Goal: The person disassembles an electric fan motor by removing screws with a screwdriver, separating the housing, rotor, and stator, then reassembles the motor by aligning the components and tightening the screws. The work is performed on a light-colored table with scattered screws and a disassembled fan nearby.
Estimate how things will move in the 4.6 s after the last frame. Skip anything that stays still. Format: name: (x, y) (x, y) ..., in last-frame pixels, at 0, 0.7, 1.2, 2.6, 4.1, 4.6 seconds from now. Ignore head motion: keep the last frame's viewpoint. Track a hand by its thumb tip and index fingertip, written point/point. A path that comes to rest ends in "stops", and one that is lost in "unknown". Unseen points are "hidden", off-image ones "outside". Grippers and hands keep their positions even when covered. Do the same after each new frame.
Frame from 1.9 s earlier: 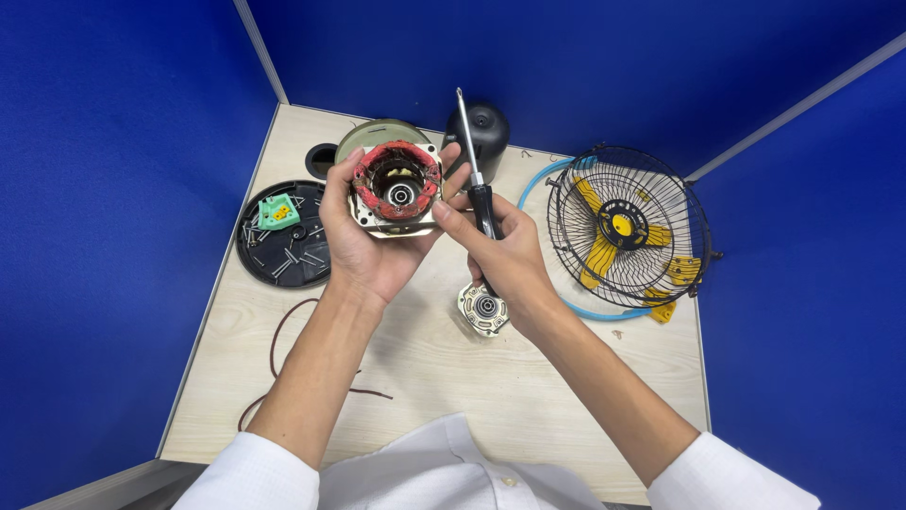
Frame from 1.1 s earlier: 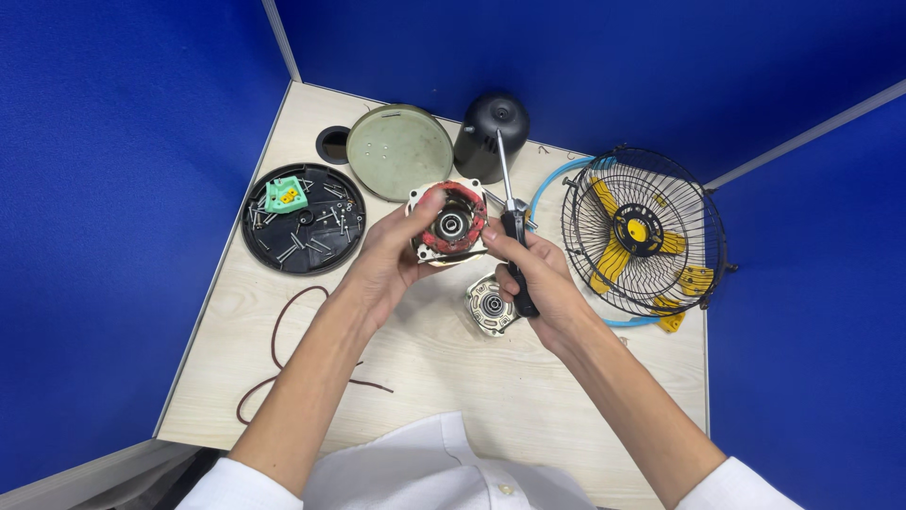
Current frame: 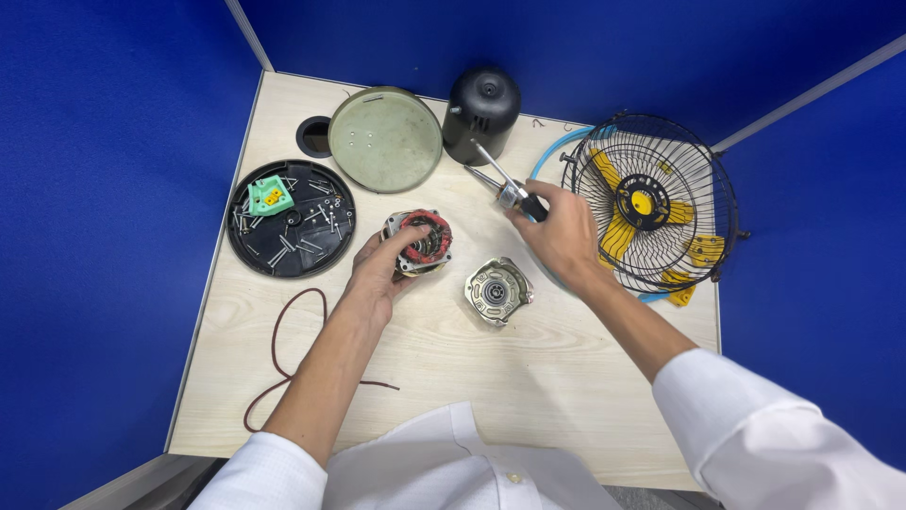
motor stator with red windings in metal housing: (418, 241) (406, 211) (404, 231) (407, 207) (430, 222) (424, 204)
black-handled screwdriver: (527, 201) (506, 200) (525, 224) (525, 215) (510, 228) (519, 221)
metal rotor with shaft: (510, 194) (499, 201) (486, 216) (489, 210) (475, 231) (480, 219)
left hand: (425, 231)/(416, 228) (395, 189)/(410, 188) (397, 207)/(408, 206) (382, 179)/(415, 174) (410, 194)/(440, 194) (394, 180)/(423, 183)
right hand: (513, 217)/(520, 199) (500, 217)/(509, 199) (500, 193)/(490, 229) (506, 167)/(479, 225) (482, 192)/(482, 245) (492, 180)/(487, 227)

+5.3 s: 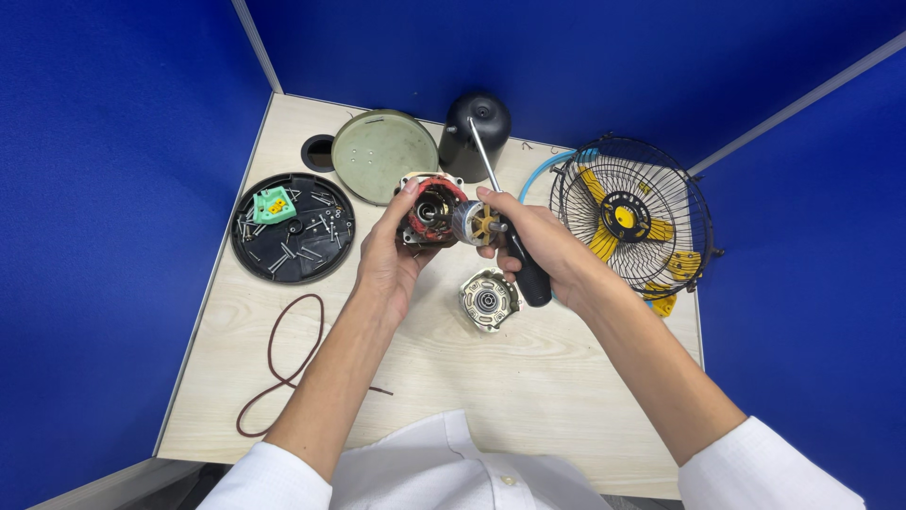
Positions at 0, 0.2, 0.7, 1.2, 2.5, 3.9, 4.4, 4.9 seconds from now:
motor stator with red windings in metal housing: (432, 210) (432, 209) (433, 216) (426, 219) (424, 232) (420, 250) (413, 246) (412, 229)
black-handled screwdriver: (507, 224) (509, 225) (511, 225) (502, 216) (519, 232) (500, 272) (495, 268) (483, 243)
metal rotor with shaft: (474, 222) (475, 223) (477, 224) (460, 226) (439, 232) (432, 253) hidden hidden
metal motor end cover: (488, 299) (488, 299) (488, 299) (488, 299) (488, 299) (478, 234) (460, 241) (450, 219)
left hand: (408, 184)/(431, 192) (409, 184)/(434, 193) (413, 189)/(437, 201) (416, 196)/(425, 206) (427, 206)/(411, 221) (431, 226)/(401, 241) (424, 219)/(398, 238) (428, 205)/(407, 220)
right hand: (481, 190)/(482, 237) (484, 190)/(485, 236) (487, 190)/(486, 235) (471, 198)/(471, 229) (475, 246)/(501, 243) (510, 218)/(479, 241) (492, 239)/(488, 244) (439, 238)/(463, 246)

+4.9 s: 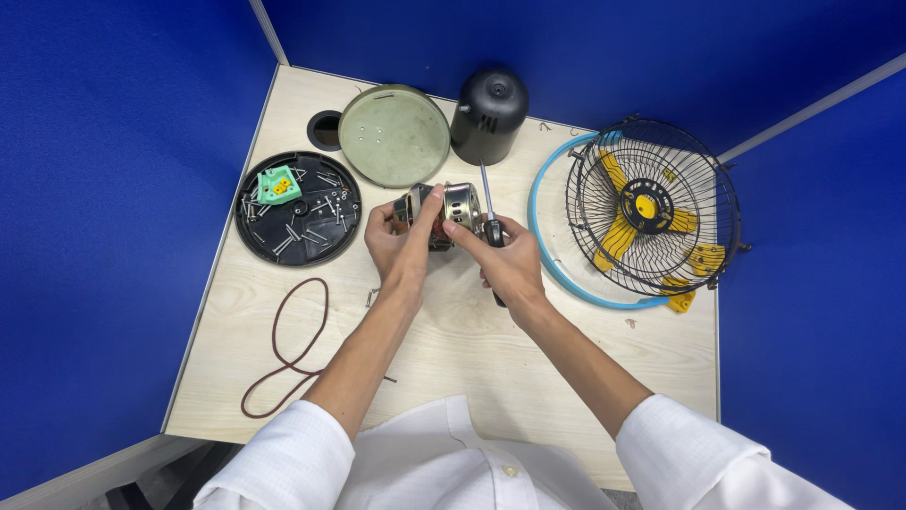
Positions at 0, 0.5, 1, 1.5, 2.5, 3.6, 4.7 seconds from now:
motor stator with red windings in metal housing: (419, 215) (423, 218) (415, 223) (418, 226) (435, 215) (465, 264) (470, 278)
black-handled screwdriver: (494, 234) (487, 208) (481, 205) (481, 205) (511, 238) (511, 260) (513, 273)
metal motor end cover: (459, 211) (449, 200) (441, 205) (443, 211) (467, 224) (472, 234) (474, 249)
left hand: (436, 192)/(414, 205) (398, 186)/(431, 198) (392, 187)/(423, 185) (398, 185)/(434, 189) (472, 217)/(440, 194) (464, 193)/(462, 248) (471, 213)/(477, 235)
right hand: (447, 228)/(472, 235) (426, 230)/(476, 200) (410, 242)/(479, 193) (410, 240)/(468, 201) (480, 221)/(483, 225) (487, 225)/(488, 255) (486, 237)/(483, 268)

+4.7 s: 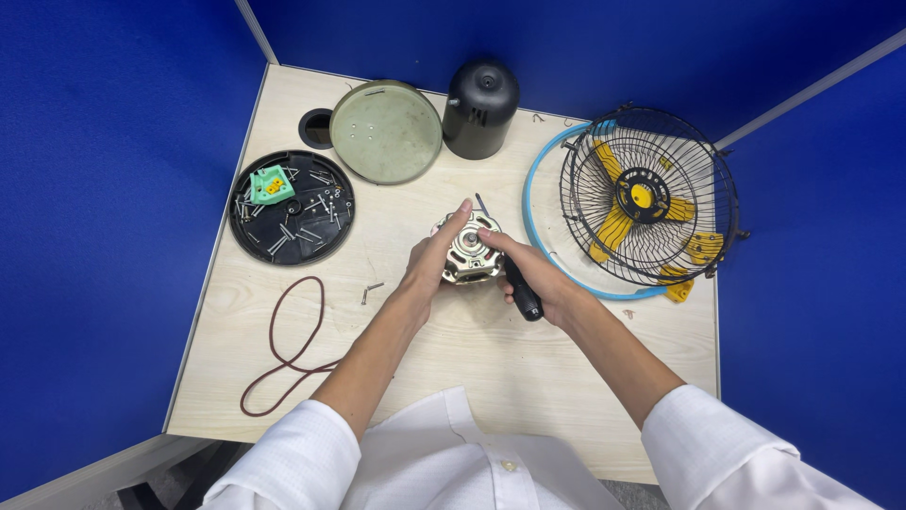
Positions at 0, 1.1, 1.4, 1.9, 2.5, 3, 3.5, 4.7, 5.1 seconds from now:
motor stator with red windings in metal housing: (467, 272) (524, 190) (535, 182) (538, 184) (508, 191) (443, 200) (441, 230) (446, 225) (449, 221)
black-handled screwdriver: (510, 266) (527, 257) (533, 251) (532, 250) (542, 251) (524, 232) (508, 251) (502, 249) (500, 252)
metal rotor with shaft: hidden (492, 199) (498, 192) (492, 192) (470, 201) (430, 204) (397, 205) stops
metal motor end cover: (470, 242) (563, 183) (579, 176) (582, 178) (547, 183) (476, 206) (461, 240) (469, 232) (466, 230)
left hand: (466, 207)/(473, 228) (473, 198)/(467, 240) (470, 173)/(490, 224) (457, 171)/(453, 224) (453, 174)/(469, 202) (484, 215)/(445, 186) (471, 257)/(430, 217) (480, 251)/(431, 223) (476, 260)/(430, 210)
right hand: (482, 230)/(480, 261) (552, 192)/(479, 206) (565, 184)/(488, 199) (579, 189)/(511, 200) (583, 170)/(522, 202) (498, 208)/(493, 223) (477, 239)/(477, 241) (470, 244)/(476, 247) (467, 252)/(476, 251)

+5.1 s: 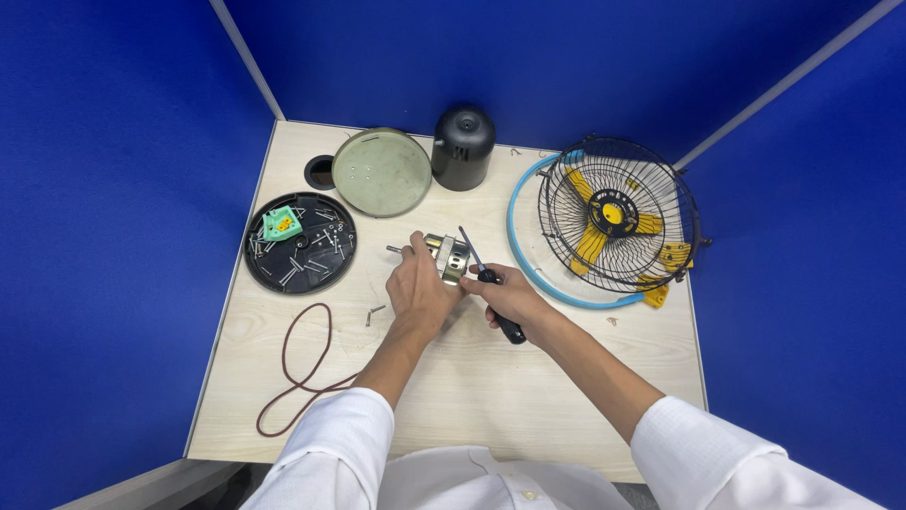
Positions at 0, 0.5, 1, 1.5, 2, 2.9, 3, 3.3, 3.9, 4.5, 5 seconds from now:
motor stator with red windings in metal housing: (440, 255) (435, 254) (432, 250) (429, 256) (428, 266) (437, 288) stops
black-handled screwdriver: (490, 279) (485, 277) (480, 274) (482, 272) (482, 273) (512, 261) stops
metal rotor with shaft: (395, 249) (391, 254) (388, 251) (384, 258) (383, 269) (397, 273) stops
metal motor end cover: (457, 262) (457, 260) (453, 257) (451, 261) (450, 268) (460, 284) stops
left hand: (469, 289)/(422, 246) (472, 287)/(423, 250) (467, 285)/(422, 252) (472, 285)/(424, 256) (475, 301)/(424, 268) (375, 323)/(364, 306) (376, 326)/(366, 310) (373, 320)/(367, 312) (332, 255)/(321, 257) (331, 250)/(328, 251) (441, 253)/(440, 243)
right hand: (460, 282)/(468, 281) (458, 276)/(467, 276) (455, 274)/(466, 278) (450, 271)/(470, 289) (452, 277)/(470, 294) (476, 259)/(488, 252) (473, 259)/(486, 252) (472, 262)/(483, 253) (474, 261)/(479, 254) (472, 258)/(475, 253) (479, 251)/(485, 268)

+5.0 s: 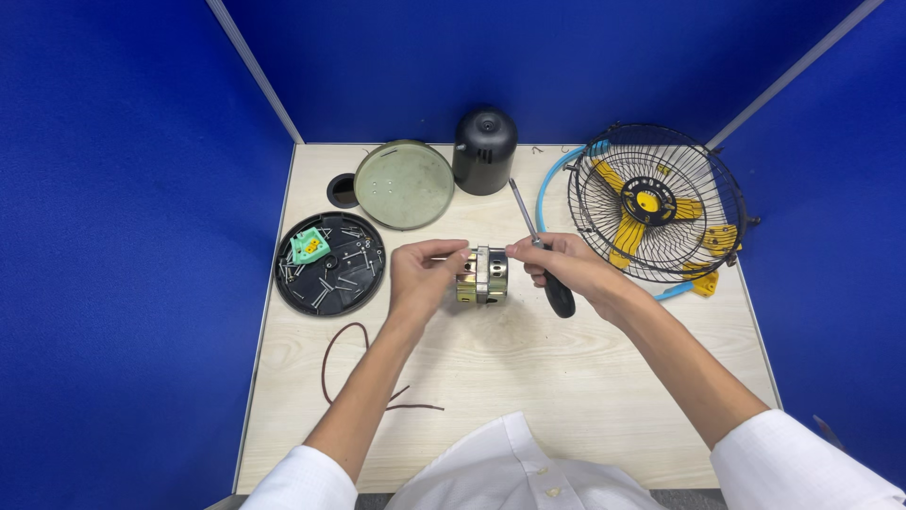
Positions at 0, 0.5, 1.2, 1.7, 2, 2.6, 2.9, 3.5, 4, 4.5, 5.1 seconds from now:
black-handled screwdriver: (541, 251) (551, 254) (556, 248) (555, 248) (556, 249) (561, 249) (564, 250) (557, 250) stops
left hand: (469, 253)/(467, 243) (503, 248)/(505, 243) (498, 237)/(504, 248) (500, 244)/(506, 268) (499, 235)/(507, 263) (509, 253)/(507, 252) (509, 255)/(510, 255) (500, 237)/(503, 283) (506, 256)/(509, 245) (493, 247)/(497, 281) (488, 242)/(499, 249)
right hand: (507, 247)/(514, 265) (514, 247)/(513, 268) (514, 251)/(521, 265) (510, 259)/(518, 271) (512, 260)/(520, 267) (522, 255)/(521, 263) (522, 254)/(525, 264) (513, 265)/(516, 269) (518, 253)/(519, 262) (505, 271)/(508, 271) (514, 261)/(514, 266)

